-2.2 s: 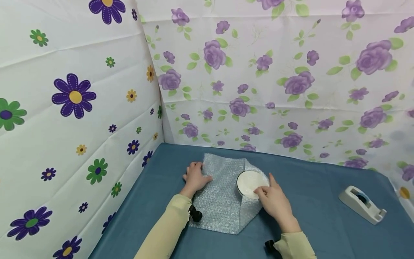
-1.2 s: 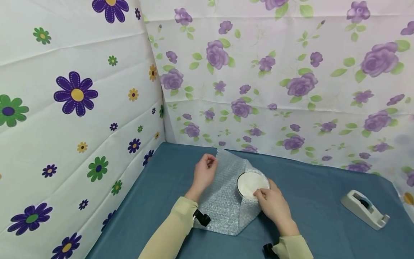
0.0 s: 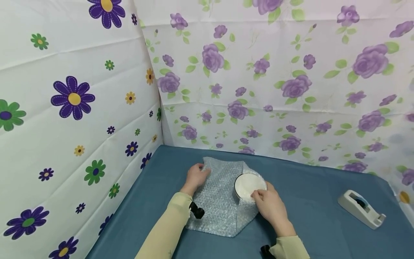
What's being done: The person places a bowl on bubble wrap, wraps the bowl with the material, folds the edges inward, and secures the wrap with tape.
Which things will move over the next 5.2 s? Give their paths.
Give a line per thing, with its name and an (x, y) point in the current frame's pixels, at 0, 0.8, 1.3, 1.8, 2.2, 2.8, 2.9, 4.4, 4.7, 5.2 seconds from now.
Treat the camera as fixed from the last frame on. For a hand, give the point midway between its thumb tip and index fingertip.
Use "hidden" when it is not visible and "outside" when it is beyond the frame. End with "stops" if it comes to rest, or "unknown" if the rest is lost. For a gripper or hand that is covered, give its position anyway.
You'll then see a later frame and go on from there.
sheet of bubble wrap: (226, 197) (233, 198) (239, 201) (241, 201) (242, 201) (242, 200) (241, 200) (242, 197) (242, 197) (237, 198)
left hand: (205, 167) (227, 167) (238, 177) (241, 182) (241, 185) (243, 194) (243, 194) (247, 199) (244, 194) (216, 193)

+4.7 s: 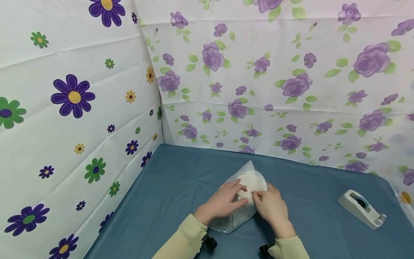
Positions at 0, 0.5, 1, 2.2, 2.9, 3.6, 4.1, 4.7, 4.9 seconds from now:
sheet of bubble wrap: (242, 196) (236, 197) (234, 197) (232, 196) (233, 196) (233, 195) (241, 192) (246, 190) (248, 190)
left hand: (244, 193) (215, 192) (201, 194) (190, 196) (191, 200) (194, 192) (213, 177) (231, 178) (235, 181)

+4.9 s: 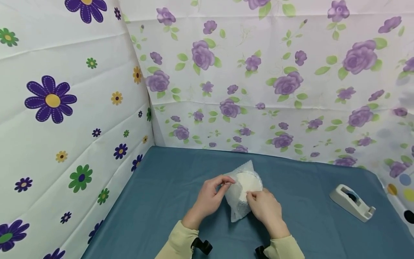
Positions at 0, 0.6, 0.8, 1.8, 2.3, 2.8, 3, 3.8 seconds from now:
left hand: (229, 182) (235, 186) (237, 187) (239, 189) (237, 195) stops
right hand: (246, 197) (246, 198) (247, 198) (247, 198) (247, 198) (245, 190) (246, 188) (248, 181)

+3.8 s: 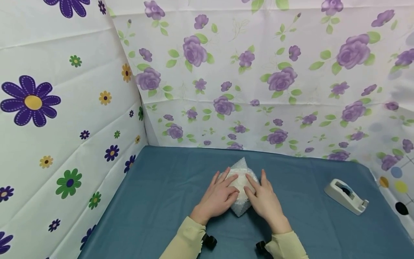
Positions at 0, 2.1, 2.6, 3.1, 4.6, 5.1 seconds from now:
piece of clear tape: hidden hidden hidden hidden (366, 204) (387, 217)
right hand: (243, 178) (355, 196) (361, 189) unknown

